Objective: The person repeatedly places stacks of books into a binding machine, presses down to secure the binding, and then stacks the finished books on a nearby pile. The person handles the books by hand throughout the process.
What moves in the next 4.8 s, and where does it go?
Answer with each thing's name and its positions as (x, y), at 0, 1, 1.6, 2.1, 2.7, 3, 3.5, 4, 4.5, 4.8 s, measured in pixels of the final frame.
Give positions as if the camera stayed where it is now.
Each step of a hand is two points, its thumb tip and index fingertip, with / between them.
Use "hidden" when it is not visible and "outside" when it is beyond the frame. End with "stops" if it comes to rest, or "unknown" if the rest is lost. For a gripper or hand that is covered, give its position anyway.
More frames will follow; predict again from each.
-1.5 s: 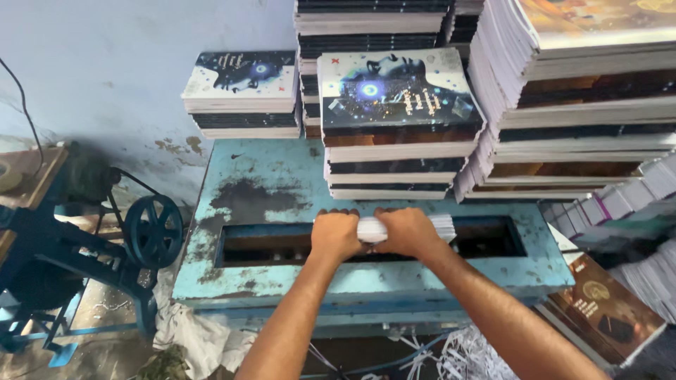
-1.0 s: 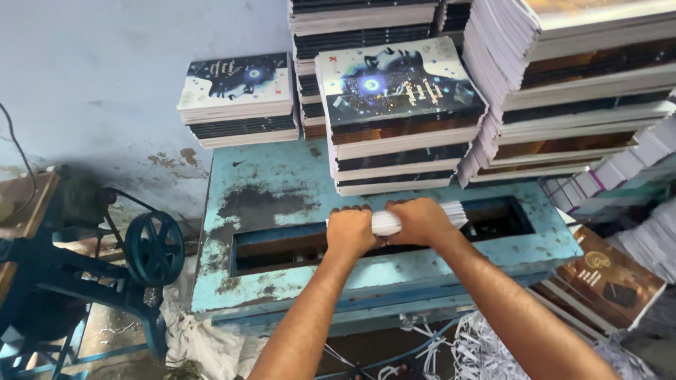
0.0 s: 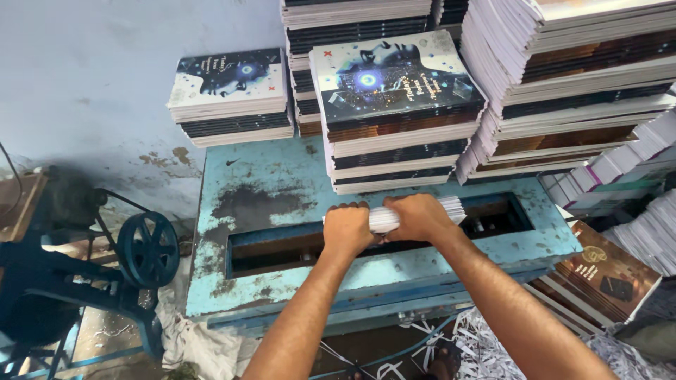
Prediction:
left hand: (379, 241)/(362, 217) (380, 239)/(363, 217) (380, 239)/(363, 216) (379, 241)/(362, 219) (379, 244)/(363, 220) (379, 242)/(362, 219) (389, 231)/(369, 213) stops

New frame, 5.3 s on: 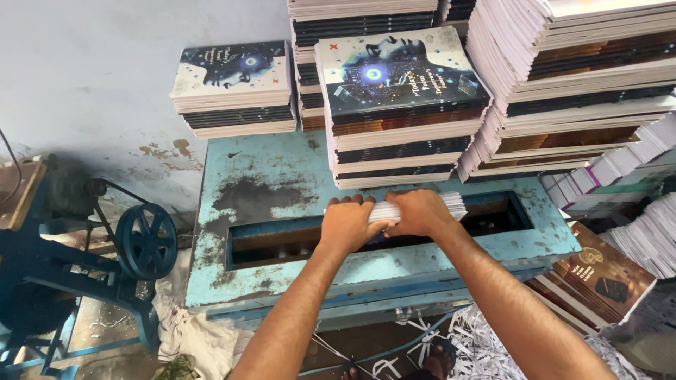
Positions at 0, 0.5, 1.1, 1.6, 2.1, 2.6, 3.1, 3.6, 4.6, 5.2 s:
bundle of blue-and-white notebooks: (394, 213) (394, 213) (394, 213) (395, 215) (395, 218) (398, 225) (380, 208) (390, 215) (393, 50) (403, 59)
left hand: (391, 224)/(370, 208) (391, 225)/(369, 208) (391, 225)/(368, 210) (390, 226)/(369, 209) (390, 232)/(368, 215) (353, 234)/(334, 212) (332, 248)/(303, 221) (348, 244)/(350, 231) (275, 86)/(305, 98) (332, 80)/(330, 81)
right hand: (388, 236)/(391, 204) (388, 237)/(391, 205) (388, 237)/(391, 204) (387, 235)/(391, 204) (393, 236)/(385, 198) (397, 241)/(389, 214) (402, 226)/(413, 198) (425, 221)/(414, 208) (398, 66)/(403, 66) (402, 62)/(401, 66)

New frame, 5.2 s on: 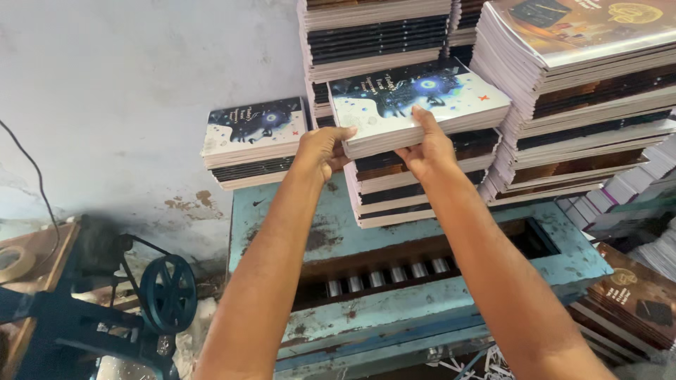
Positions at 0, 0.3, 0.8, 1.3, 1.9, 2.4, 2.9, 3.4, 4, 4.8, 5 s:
bundle of blue-and-white notebooks: (256, 130) (256, 130) (256, 130) (256, 130) (256, 130) (256, 130) (252, 126) (253, 123) (231, 139) (199, 171) (218, 209)
left hand: (353, 130)/(350, 130) (353, 131)/(351, 132) (348, 139)/(345, 137) (334, 135)/(332, 146) (215, 172)/(220, 172) (207, 160)/(213, 172) (210, 146)/(214, 154) (208, 144)/(213, 159) (218, 161)/(220, 148) (183, 185)/(192, 169) (205, 222)/(211, 206)
right hand: (417, 110)/(415, 112) (421, 113)/(416, 121) (400, 98)/(414, 108) (391, 116)/(405, 117) (272, 136)/(284, 130) (266, 167)/(261, 139) (276, 164)/(265, 136) (279, 155)/(270, 136) (251, 178)/(247, 158) (241, 195)/(238, 164) (271, 232)/(265, 194)

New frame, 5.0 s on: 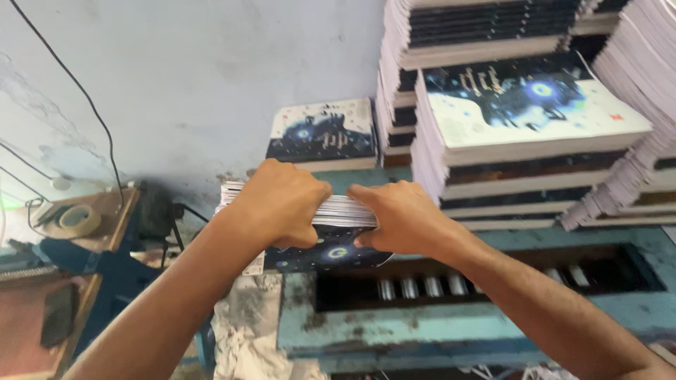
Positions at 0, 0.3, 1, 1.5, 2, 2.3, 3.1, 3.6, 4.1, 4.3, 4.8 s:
bundle of blue-and-white notebooks: (317, 220) (394, 273) (459, 276) (490, 276) (509, 269) stops
left hand: (297, 228)/(303, 211) (374, 279)/(377, 257) (437, 284)/(441, 262) (479, 296)/(470, 262) (495, 291)/(483, 259) (490, 288)/(486, 256) (494, 290)/(486, 263) stops
right hand: (362, 245)/(357, 202) (426, 288)/(414, 244) (486, 292)/(463, 259) (515, 291)/(488, 252) (538, 286)/(527, 249) (536, 285)/(529, 249) outside/(483, 373) (484, 376)/(477, 362) (483, 376)/(487, 372) outside (556, 326)/(536, 302)

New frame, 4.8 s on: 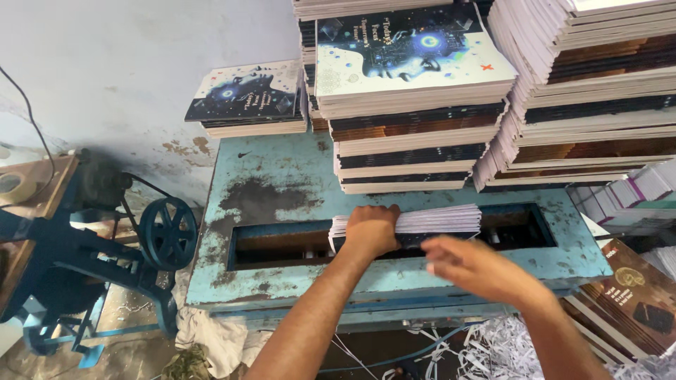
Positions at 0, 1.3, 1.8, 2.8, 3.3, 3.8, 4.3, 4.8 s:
left hand: (397, 243)/(393, 218) (403, 243)/(391, 216) (400, 241)/(391, 214) (400, 241)/(395, 208) (390, 242)/(378, 217) stops
right hand: (432, 269)/(425, 251) (407, 245)/(409, 215) stops

